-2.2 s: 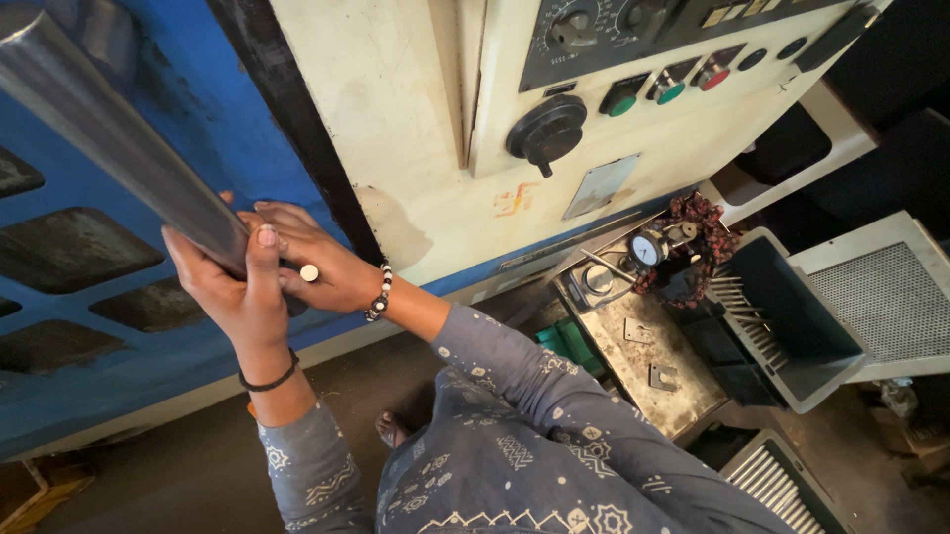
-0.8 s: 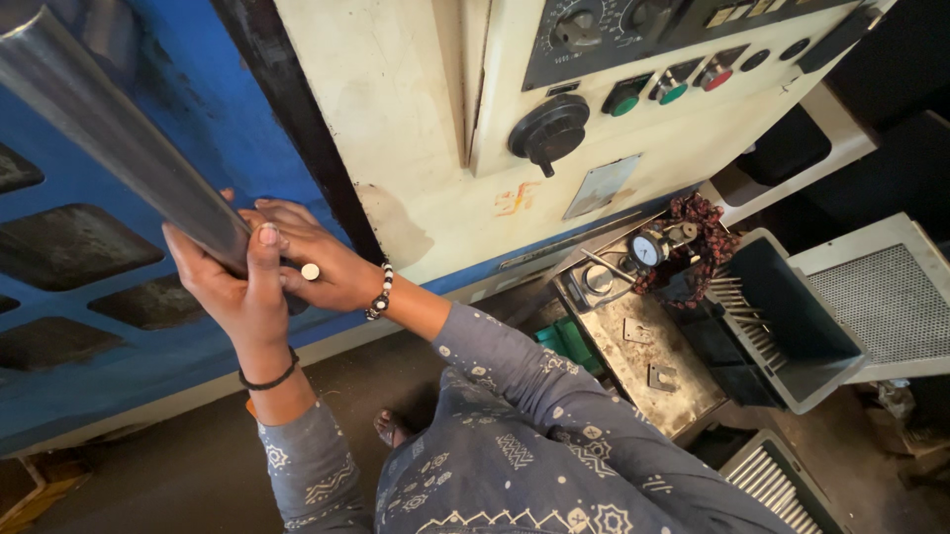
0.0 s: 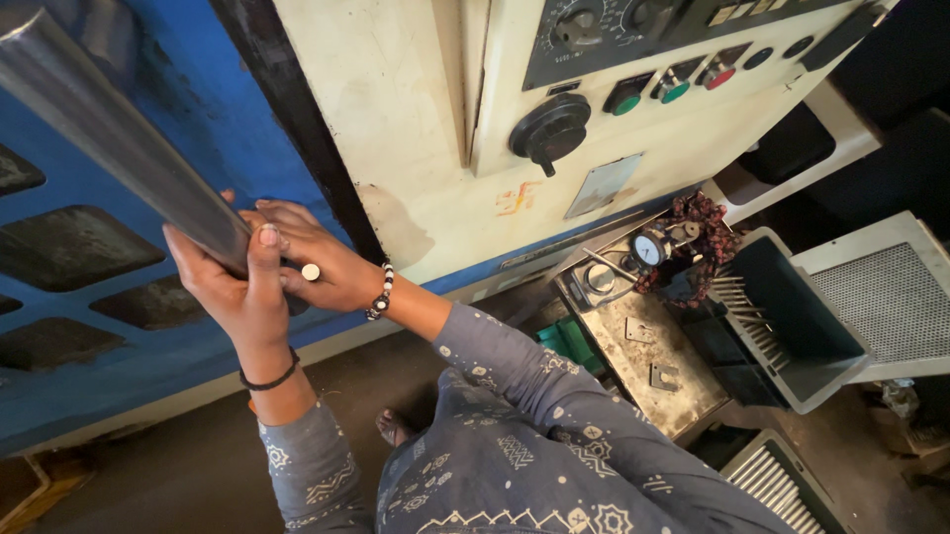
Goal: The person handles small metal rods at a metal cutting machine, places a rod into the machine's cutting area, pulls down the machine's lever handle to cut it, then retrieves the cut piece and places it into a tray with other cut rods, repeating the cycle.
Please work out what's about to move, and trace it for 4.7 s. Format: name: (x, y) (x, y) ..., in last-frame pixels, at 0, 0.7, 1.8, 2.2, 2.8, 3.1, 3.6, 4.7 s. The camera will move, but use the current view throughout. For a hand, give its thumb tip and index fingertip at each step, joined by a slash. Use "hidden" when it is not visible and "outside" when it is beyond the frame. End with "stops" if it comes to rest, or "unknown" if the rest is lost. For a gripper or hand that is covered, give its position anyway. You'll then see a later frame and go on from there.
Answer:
left hand: (272, 226)/(209, 197) (271, 225)/(212, 199) (271, 228)/(211, 202) (272, 227)/(217, 204) (271, 226)/(217, 203) (274, 225)/(218, 200) (272, 228)/(220, 201) (286, 224)/(234, 198)
right hand: (270, 281)/(238, 230) (269, 281)/(240, 231) (267, 282)/(237, 226) (269, 283)/(238, 226) (269, 283)/(239, 224) (271, 283)/(239, 225) (271, 283)/(237, 228) (285, 276)/(259, 227)

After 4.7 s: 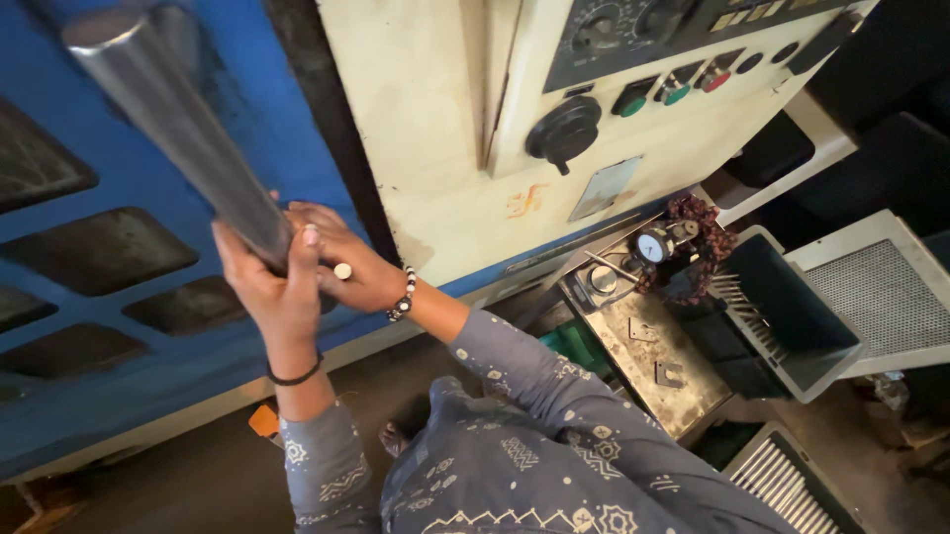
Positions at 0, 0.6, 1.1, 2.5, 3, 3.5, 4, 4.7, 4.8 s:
blue sliding machine door with windows and steel handle: (181, 234) (181, 234) (181, 234) (181, 234) (181, 234) (181, 234) (79, 228) outside outside
small steel rod: (341, 271) (376, 265) (381, 261) (292, 291) (288, 284) (292, 286) (322, 277) (231, 305) (210, 310)
left hand: (312, 227)/(260, 203) (342, 227)/(303, 203) (344, 221)/(302, 196) (249, 242)/(200, 229) (239, 236)/(197, 228) (248, 242)/(196, 228) (282, 233)/(244, 219) (172, 248)/(130, 240) (142, 258)/(99, 249)
right hand: (307, 279)/(280, 232) (342, 247)/(319, 223) (346, 245)/(326, 217) (257, 310)/(222, 251) (255, 302)/(223, 246) (257, 303)/(222, 251) (289, 284)/(253, 243) (192, 296)/(153, 263) (167, 306)/(130, 270)

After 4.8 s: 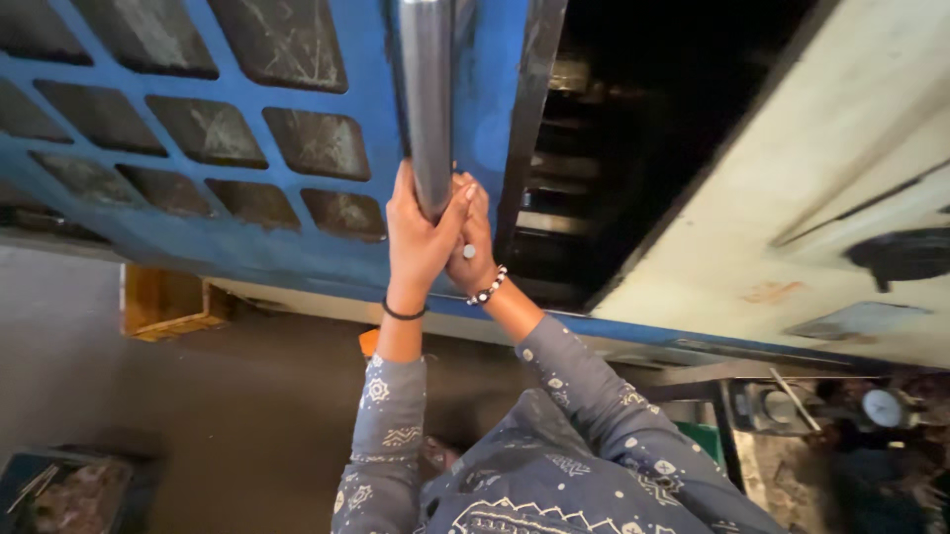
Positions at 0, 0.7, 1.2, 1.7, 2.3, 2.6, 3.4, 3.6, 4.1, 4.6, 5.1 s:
blue sliding machine door with windows and steel handle: (315, 145) (252, 146) (279, 123) (263, 145) (172, 169) (183, 206) (245, 181) (233, 185) (154, 211) (174, 196) (190, 178)
small steel rod: (469, 251) (405, 261) (511, 276) (463, 193) (418, 117) (420, 116) (424, 116) (423, 115) (420, 114) (421, 111) (417, 103)
small machined steel rod: hidden hidden hidden hidden hidden (434, 117) (432, 131) (422, 160) (434, 156) (444, 162) (442, 153)
left hand: (468, 189)/(445, 168) (379, 198)/(352, 188) (370, 225)/(349, 229) (320, 229)/(303, 232) (255, 245)/(231, 257) (251, 242)/(229, 254) (253, 243)/(246, 257) (252, 246)/(244, 258) (246, 276)/(227, 283) (251, 257)/(239, 265) (248, 233)/(232, 248)
right hand: (451, 232)/(433, 190) (374, 250)/(358, 205) (536, 213)/(500, 229) (478, 151)/(461, 158) (415, 106)/(405, 117) (465, 109)/(448, 107) (443, 98)/(435, 113) (425, 102)/(419, 125) (414, 148)/(444, 121) (420, 156)/(443, 126) (418, 143)/(440, 114)

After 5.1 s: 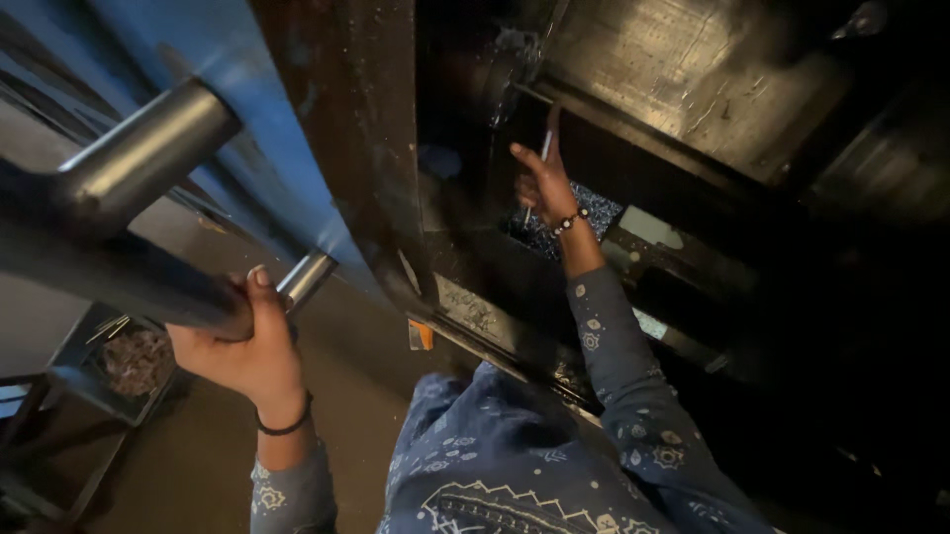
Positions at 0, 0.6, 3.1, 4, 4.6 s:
blue sliding machine door with windows and steel handle: (230, 141) (300, 141) (524, 330) (386, 323) (386, 323)
small machined steel rod: (542, 166) (545, 167) outside hidden hidden
left hand: (259, 269)/(233, 288) (275, 259)/(244, 270) (572, 462)/(557, 434) outside outside
right hand: (515, 150)/(558, 111) (522, 146)/(555, 117) outside (321, 491)/(320, 487) (78, 509)/(78, 507)

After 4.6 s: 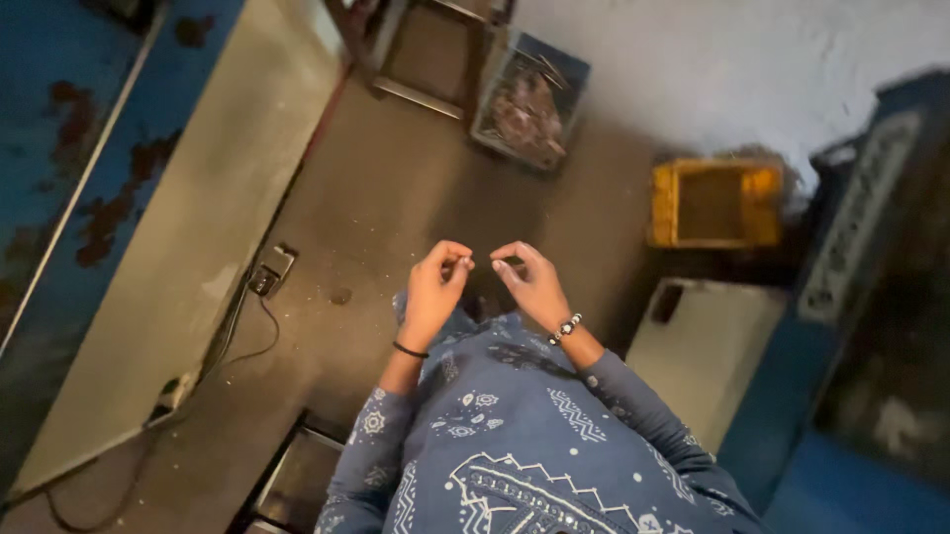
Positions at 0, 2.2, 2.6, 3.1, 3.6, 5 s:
worn blue sliding machine door with steel handle: (67, 163) outside outside outside outside outside
left hand: (463, 261)/(464, 255) outside outside outside outside outside
right hand: (497, 264)/(496, 259) outside outside outside outside outside

